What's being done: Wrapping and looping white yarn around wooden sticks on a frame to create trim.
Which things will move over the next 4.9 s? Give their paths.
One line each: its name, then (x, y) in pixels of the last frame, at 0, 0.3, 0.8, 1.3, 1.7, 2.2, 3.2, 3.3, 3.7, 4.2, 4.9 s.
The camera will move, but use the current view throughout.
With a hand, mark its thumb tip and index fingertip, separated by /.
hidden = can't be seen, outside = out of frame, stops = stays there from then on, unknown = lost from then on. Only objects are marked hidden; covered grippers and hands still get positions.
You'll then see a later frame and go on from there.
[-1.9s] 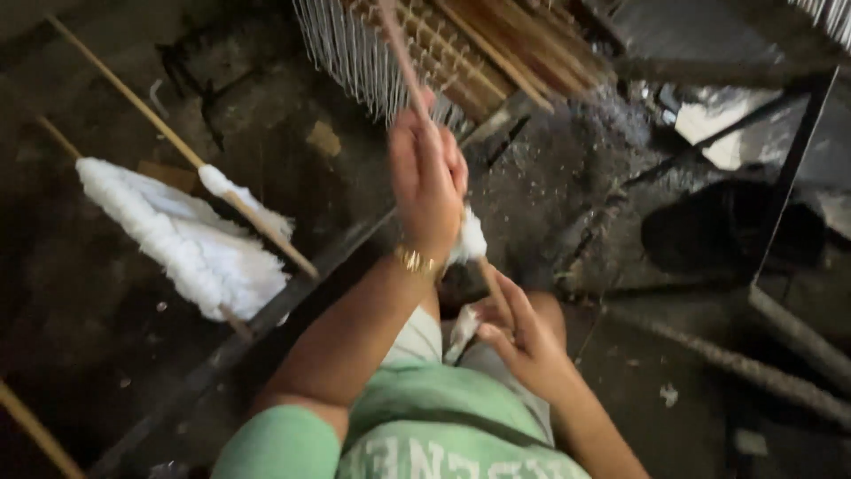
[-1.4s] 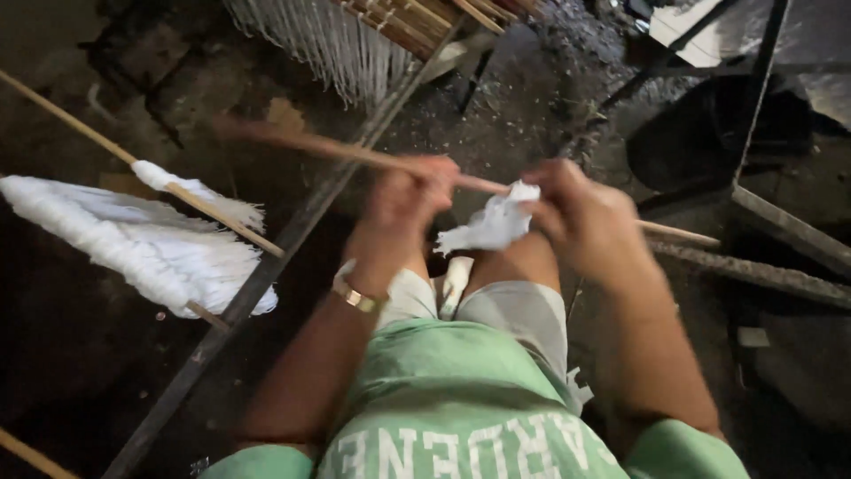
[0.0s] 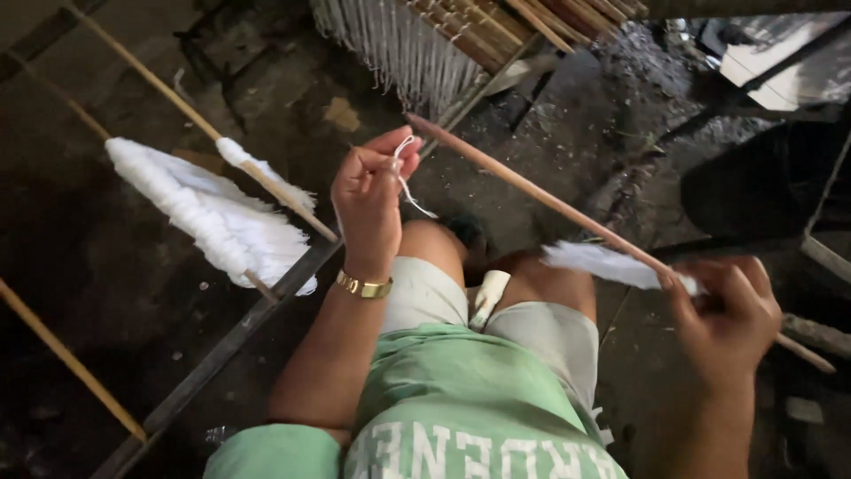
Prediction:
reddish wooden stick: (605, 236) (625, 256) (623, 253) (531, 203) (496, 184) (477, 169) (489, 154) (483, 150) (492, 155) (551, 159) (522, 130)
small bundle of white yarn: (614, 265) (639, 301) (637, 288) (573, 257) (563, 235) (573, 249) (576, 234) (583, 233) (577, 247) (620, 231) (611, 237)
left hand: (395, 158)/(397, 170) (397, 151)/(400, 164) (433, 166)/(435, 167) (552, 244)/(554, 233) (556, 237)/(557, 229) (558, 240)/(558, 237) (538, 208)/(536, 206) (556, 227)/(548, 221) (524, 193)/(529, 169) (532, 181)/(521, 174) (527, 165)/(519, 156)
right hand: (667, 268)/(680, 273) (682, 287)/(698, 290) (674, 289)/(695, 291) (621, 228)/(611, 233) (587, 225)/(589, 221) (592, 225)/(598, 224) (641, 229)/(607, 197) (624, 221)/(597, 202) (608, 216)/(597, 195) (639, 201)/(634, 184) (642, 204)/(633, 185)

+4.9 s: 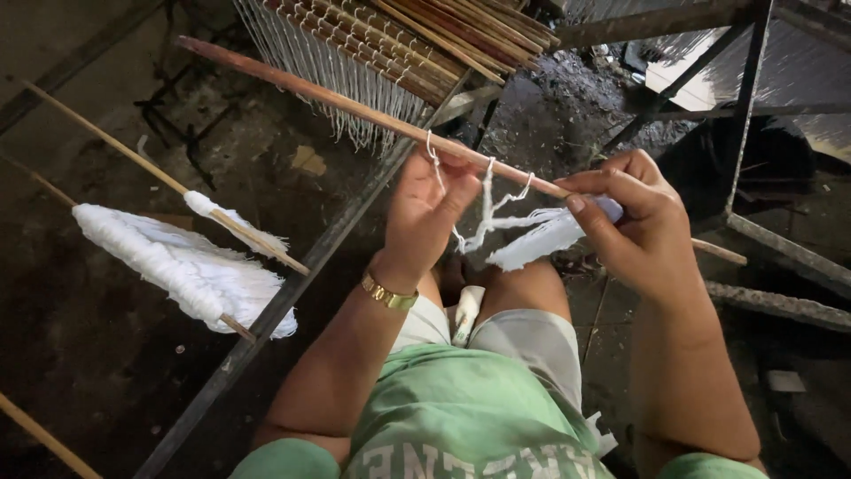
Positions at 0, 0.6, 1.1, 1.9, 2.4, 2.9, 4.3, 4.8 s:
reddish wooden stick: (460, 150) (478, 161) (497, 181) (517, 182) (446, 143) (546, 173) outside (541, 77)
small bundle of white yarn: (552, 233) (556, 238) (555, 239) (561, 244) (536, 236) (592, 231) (702, 149) (622, 184)
left hand: (469, 180)/(461, 173) (485, 203)/(483, 183) (442, 181)/(458, 178) (424, 169)/(440, 165) (457, 173)/(462, 205) (372, 133)/(381, 134) (540, 50)/(569, 58) (468, 61)/(477, 38)
right hand: (571, 200)/(561, 185) (577, 199)/(571, 184) (583, 210)/(576, 196) (602, 208)/(595, 194) (558, 196)/(551, 185) (609, 202)/(609, 196) (815, 23)/(824, 18) (725, 95)/(684, 96)

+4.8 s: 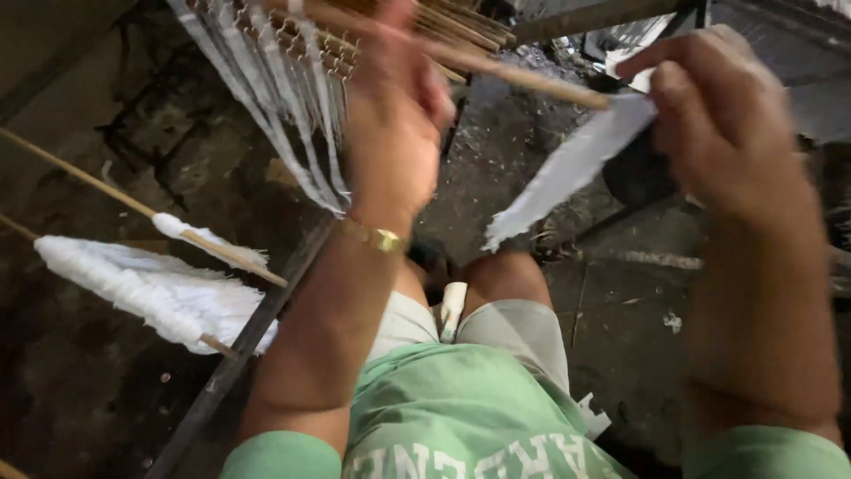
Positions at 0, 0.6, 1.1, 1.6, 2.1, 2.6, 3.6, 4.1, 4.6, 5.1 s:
reddish wooden stick: (485, 67) (431, 72) (383, 67) (369, 53) (346, 45) (387, 39) (431, 51) outside outside outside
small bundle of white yarn: (572, 162) (517, 167) (507, 170) (491, 159) (491, 163) (511, 154) (514, 155) (592, 120) (645, 96) (602, 111)
left hand: (411, 55)/(421, 33) (499, 145)/(502, 132) (496, 128)/(498, 128) (476, 118)/(475, 114) (495, 130)/(496, 123) (427, 111)/(434, 96) (254, 58)/(273, 45) (341, 131)/(369, 159) outside outside
right hand: (652, 69)/(618, 74) (544, 116)/(540, 111) (542, 102)/(537, 102) (520, 87)/(525, 78) (499, 90)/(518, 84) (578, 84)/(545, 63) (546, 86)/(555, 80) unknown

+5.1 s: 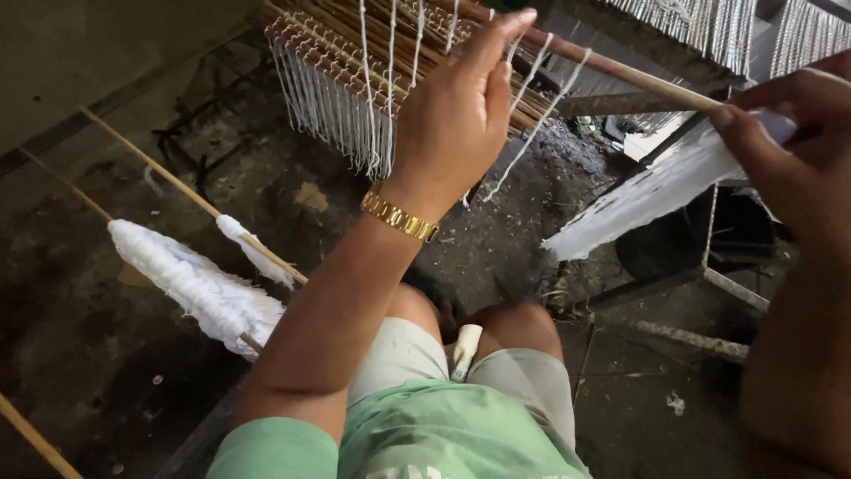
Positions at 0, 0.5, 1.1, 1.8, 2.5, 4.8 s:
reddish wooden stick: (618, 69) (599, 69) (512, 87) (423, 78) (440, 73) hidden
small bundle of white yarn: (652, 189) (644, 190) (580, 198) (564, 204) (566, 205) hidden
left hand: (500, 69)/(521, 13) (518, 86)/(540, 23) (578, 129)/(591, 126) (505, 134)/(516, 143) (515, 140)/(515, 153) (433, 198)/(444, 206)
right hand: (716, 109)/(735, 110) (698, 113)/(717, 103) (646, 141)/(625, 120) (590, 145)/(596, 146) (593, 147)/(593, 148) unknown

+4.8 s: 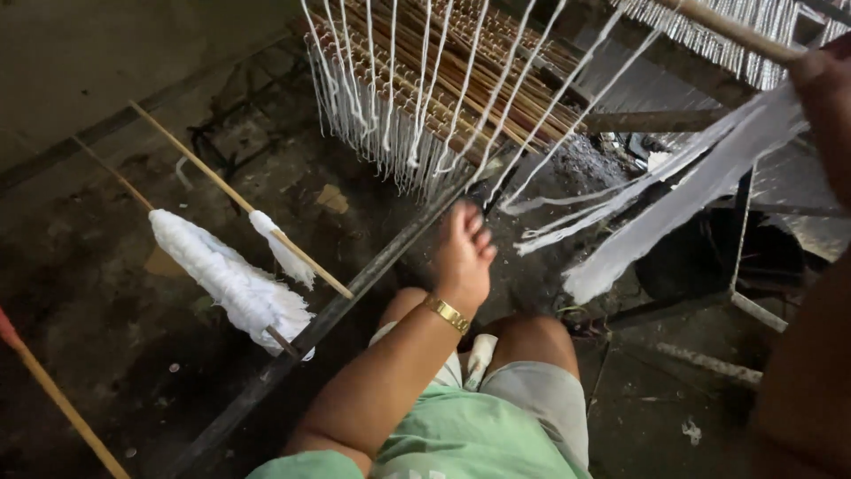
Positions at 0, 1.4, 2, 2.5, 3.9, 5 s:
reddish wooden stick: hidden (451, 85) (437, 86) (423, 85) (378, 92) (392, 77)
small bundle of white yarn: hidden (566, 223) (569, 232) (548, 229) (541, 376) (541, 376)
left hand: (459, 203)/(471, 211) (588, 175)/(585, 180) (574, 193)/(577, 187) (556, 161)/(572, 148) (488, 142)/(506, 137) (541, 169)/(553, 150)

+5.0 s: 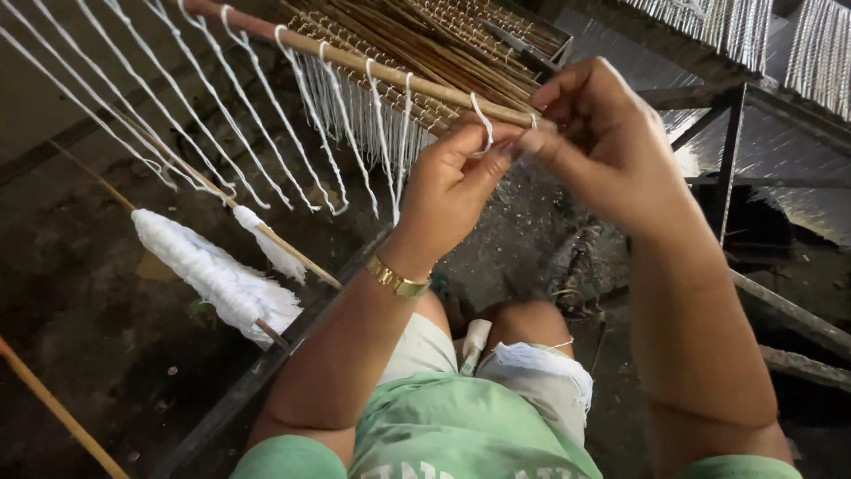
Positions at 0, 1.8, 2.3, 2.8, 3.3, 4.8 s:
reddish wooden stick: (359, 64) hidden (351, 94) (361, 91) (370, 86) (442, 140)
left hand: (515, 150)/(527, 131) (434, 328)/(426, 337) (431, 332)/(428, 335) (431, 326)/(428, 331) (428, 325)/(424, 335) (513, 358)/(517, 343)

